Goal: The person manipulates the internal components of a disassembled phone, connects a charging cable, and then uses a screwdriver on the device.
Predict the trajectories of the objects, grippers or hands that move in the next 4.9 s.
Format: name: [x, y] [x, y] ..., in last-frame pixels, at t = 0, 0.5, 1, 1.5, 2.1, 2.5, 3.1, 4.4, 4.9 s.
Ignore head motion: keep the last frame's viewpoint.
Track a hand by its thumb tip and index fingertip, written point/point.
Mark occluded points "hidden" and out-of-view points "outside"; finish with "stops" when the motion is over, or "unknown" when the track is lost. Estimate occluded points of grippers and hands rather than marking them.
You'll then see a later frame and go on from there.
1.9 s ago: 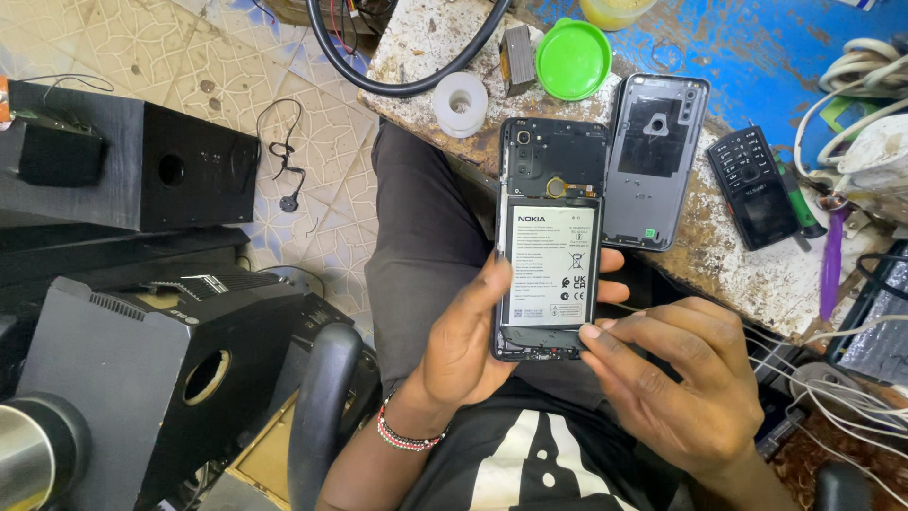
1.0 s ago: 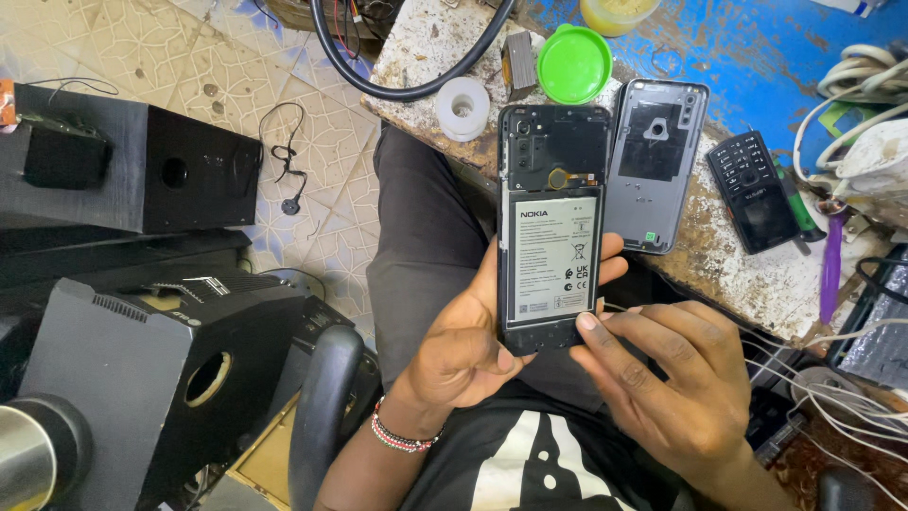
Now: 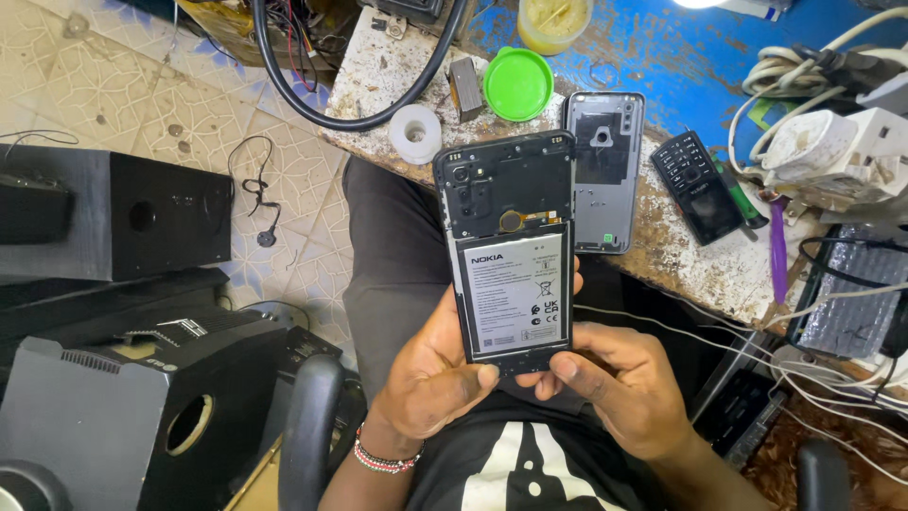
opened Nokia smartphone with exposed battery: [511, 253] [496, 249] [484, 253] [454, 268] [395, 262] [491, 233] [519, 208] [531, 208] [531, 211]
green-handled screwdriver: [733, 189] [733, 189] [733, 189] [733, 189] [733, 189] [734, 214] [679, 255] [667, 273] [669, 279]
left hand: [494, 375]/[523, 266] [540, 351]/[568, 280] [536, 349]/[561, 286] [501, 365]/[534, 285] [445, 342]/[462, 269] [519, 319]/[546, 254] [548, 295]/[571, 222] [560, 303]/[597, 224] [564, 303]/[599, 227]
right hand: [556, 358]/[528, 369] [560, 356]/[529, 359] [551, 352]/[539, 364] [525, 355]/[507, 359] [759, 242]/[766, 207] [723, 220]/[744, 216] [665, 264]/[676, 252] [692, 287]/[687, 277] [674, 299]/[686, 288]

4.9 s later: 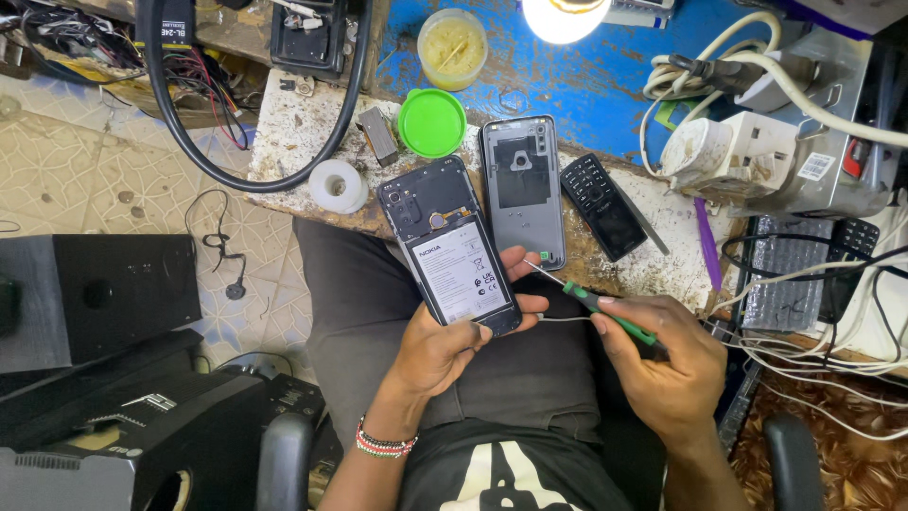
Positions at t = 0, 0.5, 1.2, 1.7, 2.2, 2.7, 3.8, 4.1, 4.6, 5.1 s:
opened Nokia smartphone with exposed battery: [448, 251] [413, 249] [414, 256] [422, 256] [424, 256] [425, 250] [429, 263] [435, 266] [424, 260] [420, 258]
green-handled screwdriver: [587, 298] [559, 332] [536, 336] [537, 334] [538, 332] [534, 334] [582, 293] [582, 303] [509, 388] [494, 383]
left hand: [492, 337]/[517, 256] [484, 310]/[478, 237] [467, 312]/[468, 236] [466, 313]/[488, 249] [468, 312]/[491, 252] [465, 319]/[479, 240] [375, 267]/[492, 256] [378, 273]/[498, 264] [376, 269]/[477, 250] [378, 275]/[460, 247]
right hand: [598, 315]/[606, 304] [590, 361]/[593, 343] [552, 378]/[570, 329] [553, 372]/[570, 325] [551, 365]/[566, 320] [558, 344]/[565, 342] [612, 294]/[608, 283] [606, 315]/[615, 305] [536, 401]/[543, 391] [518, 402]/[525, 377]

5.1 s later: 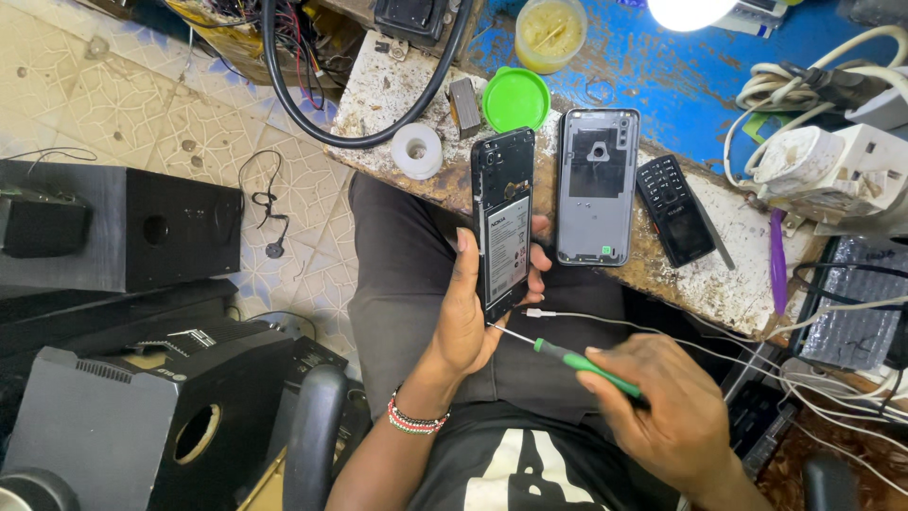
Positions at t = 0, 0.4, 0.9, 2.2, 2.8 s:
right hand: [583, 379]/[593, 356] [578, 397]/[585, 351] [599, 372]/[605, 385] [611, 366]/[617, 391] [600, 372]/[607, 377]

